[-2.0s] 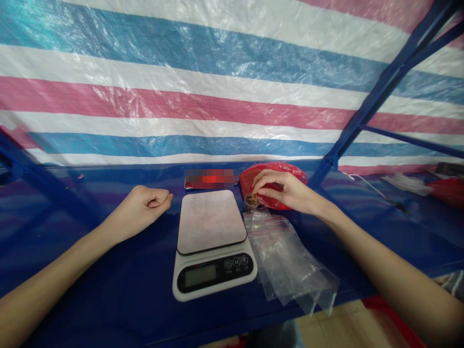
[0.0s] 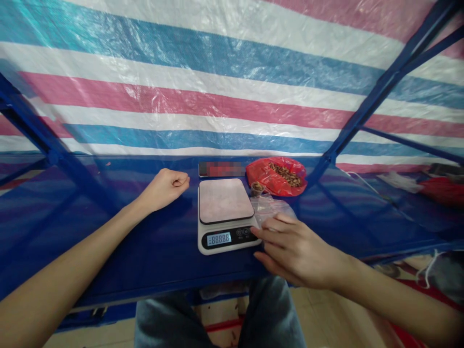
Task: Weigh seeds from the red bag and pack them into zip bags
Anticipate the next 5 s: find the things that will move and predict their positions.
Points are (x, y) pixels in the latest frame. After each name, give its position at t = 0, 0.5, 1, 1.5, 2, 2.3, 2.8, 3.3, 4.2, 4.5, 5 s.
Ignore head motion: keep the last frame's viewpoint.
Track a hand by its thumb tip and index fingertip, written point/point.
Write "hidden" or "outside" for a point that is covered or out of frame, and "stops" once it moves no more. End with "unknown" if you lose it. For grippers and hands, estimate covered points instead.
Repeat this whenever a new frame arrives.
small clear plastic cup: (257, 189) (257, 189) (257, 189) (247, 181) (232, 190) stops
small clear zip bag: hidden hidden hidden hidden hidden hidden hidden (290, 224) (296, 218) (269, 170) (225, 136)
left hand: (189, 181)/(172, 183) (187, 181)/(172, 183) (187, 182)/(172, 183) (188, 183)/(173, 184) (188, 182)/(173, 184) (189, 182)/(172, 184) (190, 181)/(171, 184) (190, 180)/(171, 184) (185, 175)/(166, 179) (192, 144)/(182, 161) (221, 137)/(232, 140)
right hand: (256, 256)/(262, 254) (270, 227)/(270, 243) (258, 196)/(257, 173) (245, 185)/(246, 162) (249, 177)/(246, 163) (258, 179)/(260, 180) (271, 199)/(268, 195) (272, 210)/(276, 208) (289, 205)/(293, 201) (280, 162)/(286, 162) (232, 138)/(221, 135)

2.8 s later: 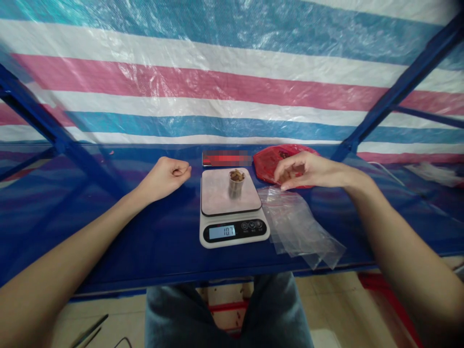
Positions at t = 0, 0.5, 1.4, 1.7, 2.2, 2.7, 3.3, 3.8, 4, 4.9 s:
small clear plastic cup: (236, 180) (236, 180) (236, 180) (236, 180) (236, 180) (236, 180) (237, 180) (237, 174) (242, 155) (207, 143)
small clear zip bag: hidden (302, 219) (310, 213) (280, 157) (226, 115) (206, 141) (193, 159) (196, 162) (198, 162) (190, 156)
left hand: (191, 170)/(171, 173) (191, 170)/(171, 173) (186, 164)/(166, 168) (190, 126)/(180, 148) (224, 118)/(236, 123) (226, 139)/(228, 135) (200, 158)/(203, 156) (199, 163)/(201, 164) (201, 162)/(204, 162) (200, 158)/(198, 157)
right hand: (280, 191)/(277, 186) (281, 203)/(286, 201) (302, 198)/(306, 193) (293, 148)/(301, 148) (236, 117)/(223, 114) (236, 150)/(213, 150) (236, 197)/(226, 165) (233, 187)/(230, 174) (236, 165)/(233, 152) (208, 158)/(199, 144)

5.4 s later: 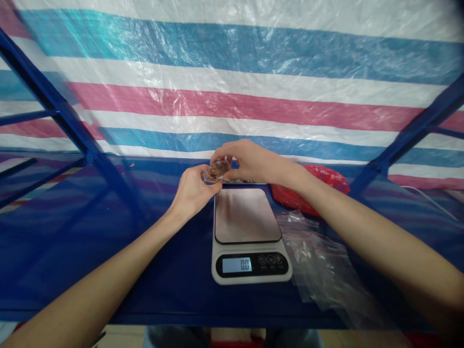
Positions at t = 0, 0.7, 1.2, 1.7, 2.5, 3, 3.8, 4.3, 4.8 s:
small clear plastic cup: (221, 167) (219, 140) (274, 179) (276, 201) hidden hidden hidden hidden (280, 202)
small clear zip bag: (210, 178) (204, 172) (203, 171) (207, 182) (236, 202) (244, 191) (248, 201) (250, 211) (207, 163)
left hand: (222, 182)/(220, 179) (219, 168)/(215, 168) (215, 157)/(221, 153) (216, 156)/(213, 160) (250, 176)/(234, 166) (238, 167)/(238, 182) (250, 178)/(246, 189) (255, 189)/(250, 201) (202, 144)/(197, 160)
right hand: (223, 176)/(215, 172) (218, 148)/(209, 129) (270, 182)/(275, 188) (269, 196)/(275, 204) (241, 184)/(247, 191) (256, 174)/(260, 184) (253, 180)/(253, 188) (252, 189)/(253, 200) (289, 159)/(290, 172)

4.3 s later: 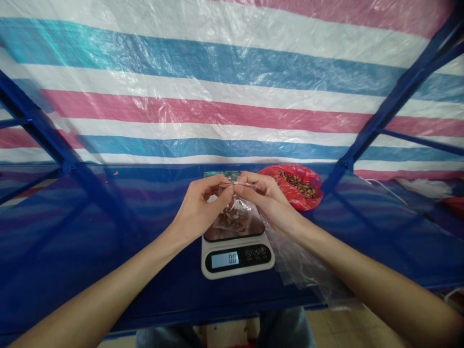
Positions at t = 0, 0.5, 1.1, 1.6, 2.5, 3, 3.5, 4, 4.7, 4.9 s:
small clear zip bag: (233, 208) (193, 167) (205, 181) (206, 185) (214, 194) (217, 202) hidden hidden hidden hidden
left hand: (237, 188)/(234, 199) (187, 150)/(184, 165) (201, 162)/(202, 171) (207, 166)/(207, 178) (216, 171)/(215, 184) (224, 178)/(224, 191) (232, 206)/(257, 189) (237, 213)/(272, 195) (242, 219)/(285, 208) (242, 219)/(283, 210)
right hand: (234, 187)/(236, 198) (265, 159)/(267, 171) (270, 159)/(267, 169) (269, 160)/(268, 168) (252, 177)/(247, 188) (252, 179)/(248, 195) (262, 192)/(272, 221) (249, 212)/(268, 236) (254, 228)/(264, 245) (254, 232)/(264, 247)

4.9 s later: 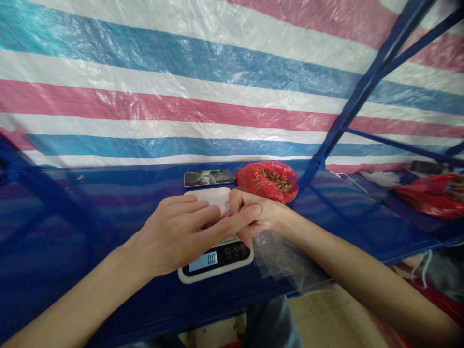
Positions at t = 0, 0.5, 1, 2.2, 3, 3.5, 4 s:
small clear zip bag: hidden hidden hidden (156, 195) (151, 196) (144, 196) (144, 196)
left hand: (217, 218)/(255, 206) (219, 218)/(256, 205) (216, 219)/(253, 206) (158, 182)/(161, 178) (183, 181)/(194, 179) (208, 202)/(227, 181) (214, 207)/(234, 178)
right hand: (229, 230)/(240, 244) (230, 231)/(241, 246) (231, 228)/(242, 245) (262, 149)/(226, 168) (242, 161)/(230, 175) (224, 175)/(218, 205) (229, 171)/(220, 202)

